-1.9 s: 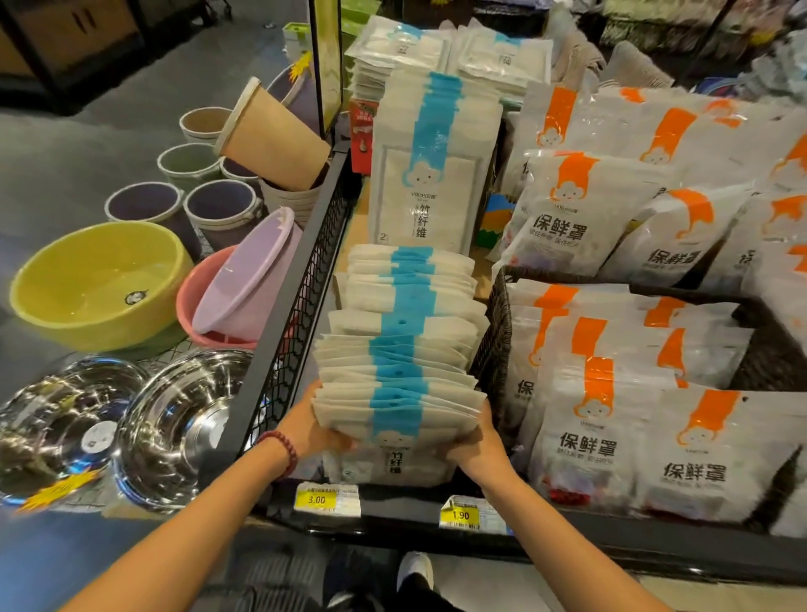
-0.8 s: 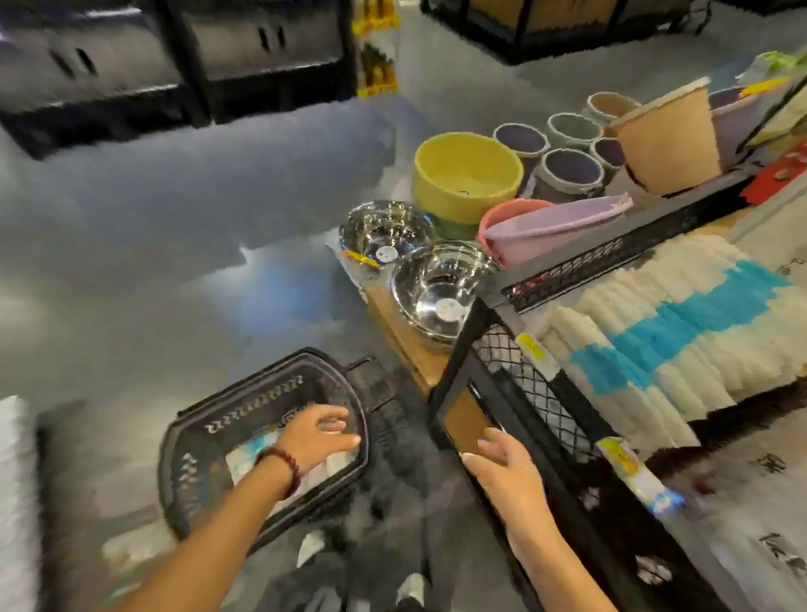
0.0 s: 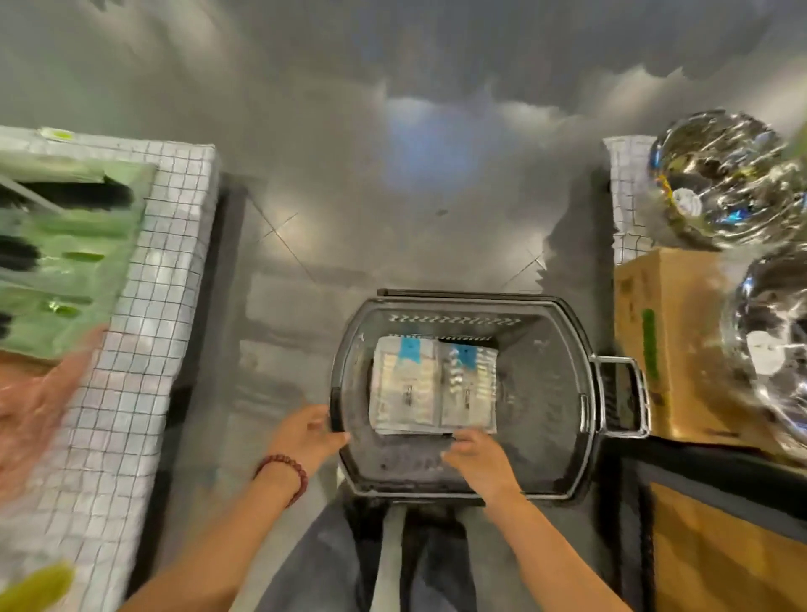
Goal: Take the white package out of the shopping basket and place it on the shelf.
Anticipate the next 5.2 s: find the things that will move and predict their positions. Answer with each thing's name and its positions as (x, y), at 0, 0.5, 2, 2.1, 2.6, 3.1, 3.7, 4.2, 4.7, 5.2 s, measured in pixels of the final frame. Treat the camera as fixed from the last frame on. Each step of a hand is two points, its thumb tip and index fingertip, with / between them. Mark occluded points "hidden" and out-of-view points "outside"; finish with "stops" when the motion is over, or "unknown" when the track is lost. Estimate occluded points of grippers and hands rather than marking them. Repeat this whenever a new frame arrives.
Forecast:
white package with blue stripe: (468, 386) (468, 389) (401, 406) (399, 408) (373, 404) (376, 409) (376, 406) (383, 407) hidden hidden
white package with blue stripe: hidden hidden (465, 376) (465, 376) (458, 388) (455, 390) (450, 387) (454, 395) (396, 385) (381, 385)
left hand: (349, 440)/(334, 415) (350, 380)/(335, 375) (407, 381)/(399, 376) (405, 386)/(403, 381) (388, 391)/(383, 388) (388, 391)/(385, 387) (388, 389)/(386, 383) (398, 389)/(394, 384) (381, 389)/(379, 386) (368, 394)/(364, 387)
right hand: (440, 453)/(449, 436) (432, 419)/(440, 419) (437, 396)/(433, 387) (434, 398)/(430, 392) (457, 407)/(493, 402) (458, 414)/(487, 403) (461, 412)/(477, 405) (474, 414)/(477, 398) (415, 402)/(424, 390) (419, 393)/(430, 392)

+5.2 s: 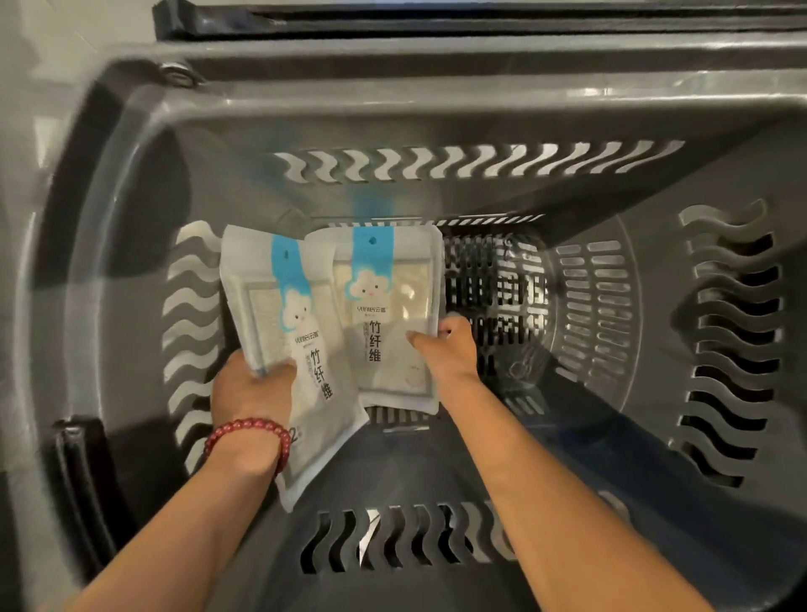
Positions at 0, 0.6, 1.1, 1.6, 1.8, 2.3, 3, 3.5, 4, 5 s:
white package with blue stripe: (296, 353) (290, 323) hidden hidden hidden hidden hidden hidden hidden hidden
white package with blue stripe: (382, 318) (408, 357) (308, 348) (316, 369) (328, 381) hidden hidden hidden hidden hidden
white package with blue stripe: hidden hidden (390, 313) (413, 347) (478, 354) hidden hidden hidden hidden hidden
left hand: (283, 358)/(277, 341) (325, 319)/(321, 335) (295, 335)/(279, 324) (301, 356)/(287, 338) (312, 349)/(293, 324) unknown
right hand: (407, 333)/(430, 328) (454, 347)/(445, 315) (402, 353)/(421, 331) (423, 367)/(427, 359) (493, 388)/(493, 374) unknown

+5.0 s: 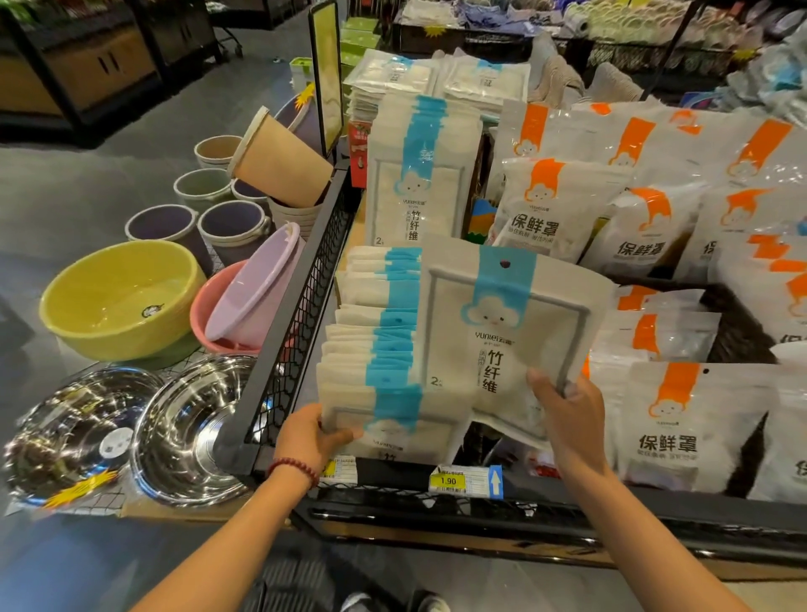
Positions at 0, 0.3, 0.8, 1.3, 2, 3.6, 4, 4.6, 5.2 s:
white package with blue stripe: (504, 343) (554, 300) (401, 377) (384, 422) (373, 424) (389, 421) (389, 426) (394, 424) hidden
left hand: (364, 430)/(353, 418) (351, 431)/(332, 425) (321, 448)/(317, 450) (323, 446)/(316, 449) (329, 446)/(308, 426) (364, 431)/(351, 377) (350, 441)/(334, 391) (324, 457)/(292, 421) outside
right hand: (530, 365)/(531, 366) (572, 345)/(577, 343) (436, 403)/(439, 387) (442, 433)/(443, 445) (428, 445)/(439, 458) (429, 449)/(436, 413) (430, 436)/(449, 378) (479, 469)/(480, 431) outside

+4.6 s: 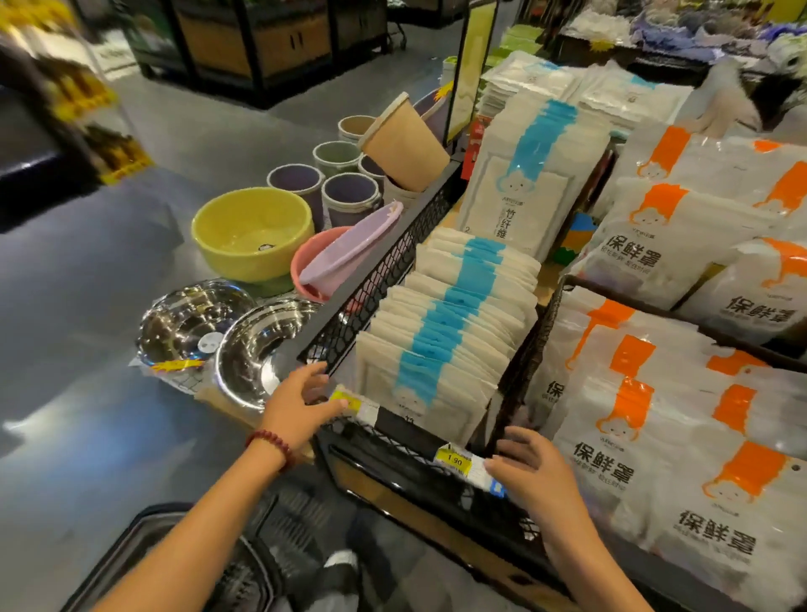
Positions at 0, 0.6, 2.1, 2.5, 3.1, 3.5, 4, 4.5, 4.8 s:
left hand: (344, 403)/(327, 365) outside outside outside outside outside outside outside outside
right hand: (482, 462)/(495, 429) outside outside outside outside outside outside outside outside

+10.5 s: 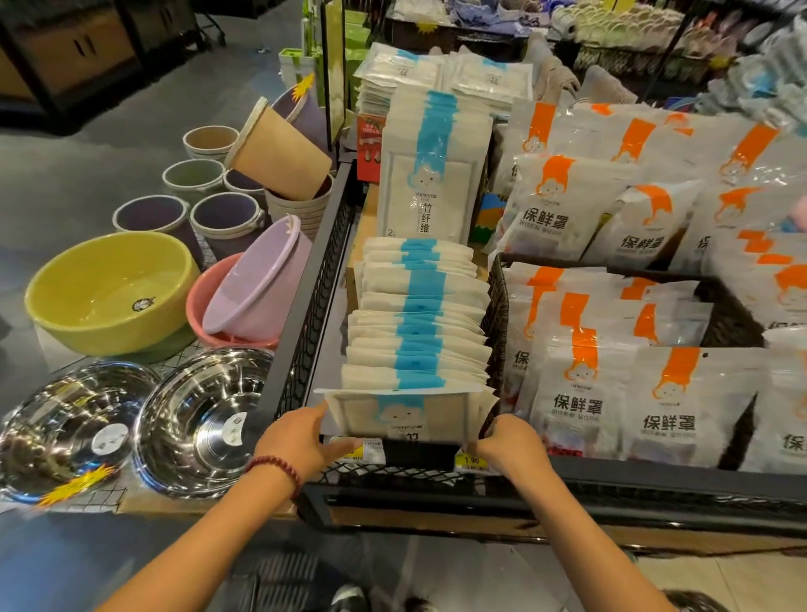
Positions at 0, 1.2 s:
left hand: (361, 436)/(338, 423) (369, 416)/(365, 372)
right hand: (463, 442)/(478, 441) (439, 426)/(440, 389)

